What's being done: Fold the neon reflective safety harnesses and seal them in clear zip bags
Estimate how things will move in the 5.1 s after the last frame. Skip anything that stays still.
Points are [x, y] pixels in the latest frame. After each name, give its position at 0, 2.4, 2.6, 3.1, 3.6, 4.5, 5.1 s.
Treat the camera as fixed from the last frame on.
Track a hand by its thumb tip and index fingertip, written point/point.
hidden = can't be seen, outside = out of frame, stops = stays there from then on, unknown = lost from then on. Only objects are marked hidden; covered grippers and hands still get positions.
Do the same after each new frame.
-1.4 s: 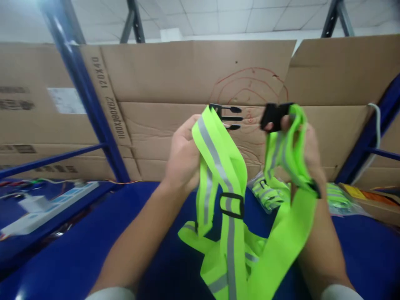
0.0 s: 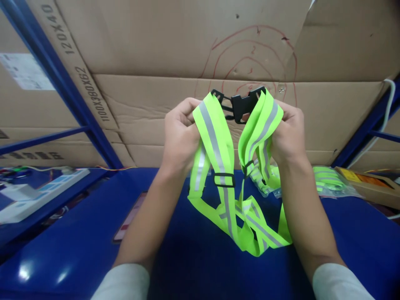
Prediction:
neon reflective safety harness with black buckle: [231, 183] [231, 213] [224, 235] [225, 205] [227, 207] [231, 200] [228, 198]
left hand: [224, 113]/[212, 116] [231, 235]/[235, 227] [229, 257]/[227, 248] [285, 226]/[284, 201] [313, 252]/[297, 213] [302, 236]/[291, 211] [310, 218]/[312, 211]
right hand: [255, 114]/[250, 108] [308, 144]/[312, 149] [315, 208]/[326, 207] [320, 220]/[325, 218] [330, 221]/[330, 219] [338, 217]/[332, 208] [339, 217]/[333, 205]

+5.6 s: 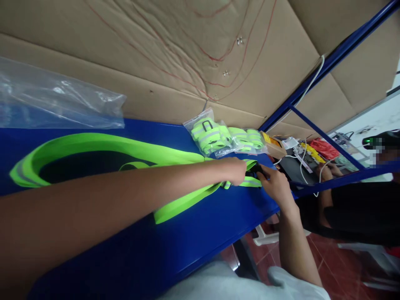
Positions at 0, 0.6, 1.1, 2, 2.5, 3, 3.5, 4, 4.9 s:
neon reflective safety harness with black buckle: [156, 157] [162, 158] [166, 173] [174, 163] [162, 174] [170, 172] [170, 173] [187, 174] [193, 177]
left hand: [238, 184]/[240, 177] [220, 172]/[218, 171] [211, 164]/[209, 169] [206, 167]/[210, 166] [213, 175]/[217, 161] [223, 187]/[224, 170] [225, 185]/[226, 168] [229, 189]/[229, 170] [237, 194]/[232, 172]
right hand: [260, 174]/[258, 165] [259, 173]/[257, 164] [260, 172]/[258, 162] [257, 167]/[252, 164] [246, 176]/[249, 169] [256, 170]/[256, 162] [245, 174]/[241, 167] [250, 172]/[255, 159] [242, 174]/[247, 169]

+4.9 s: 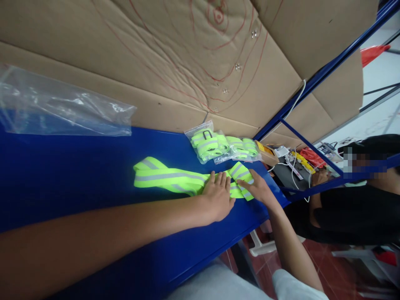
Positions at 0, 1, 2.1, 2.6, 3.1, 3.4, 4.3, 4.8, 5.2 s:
neon reflective safety harness with black buckle: [193, 182] [216, 175] [227, 177] [216, 182] [221, 185] [227, 183] [229, 184] [232, 194] [225, 193]
left hand: [235, 198]/[230, 177] [237, 197]/[230, 176] [216, 179]/[224, 172] [221, 198]/[228, 190] [224, 202]/[228, 192] [227, 207]/[234, 194] [212, 210]/[230, 201] [235, 179]/[238, 182] [231, 181]/[231, 180]
right hand: [239, 180]/[244, 175] [244, 179]/[250, 169] [248, 174]/[251, 163] [234, 183]/[228, 174] [232, 186]/[236, 175] [236, 182]/[236, 169] [232, 187]/[233, 176] [237, 185]/[232, 174] [233, 186]/[232, 167]

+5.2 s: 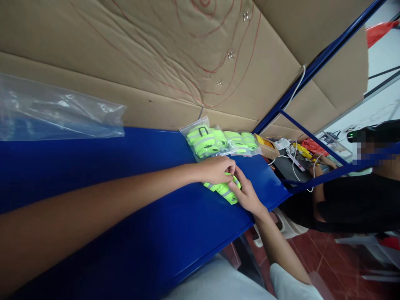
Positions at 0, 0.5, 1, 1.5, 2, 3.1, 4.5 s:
left hand: [229, 177]/[229, 176] [237, 175]/[220, 178] [235, 170]/[225, 174] [236, 163]/[223, 166] [233, 158]/[225, 166] [232, 160]/[224, 169] [219, 183]/[219, 176]
right hand: [231, 182]/[230, 163] [225, 185]/[228, 163] [221, 183]/[223, 166] [222, 180]/[222, 170] [222, 179]/[223, 180] [222, 179]/[221, 175] [224, 176]/[222, 178]

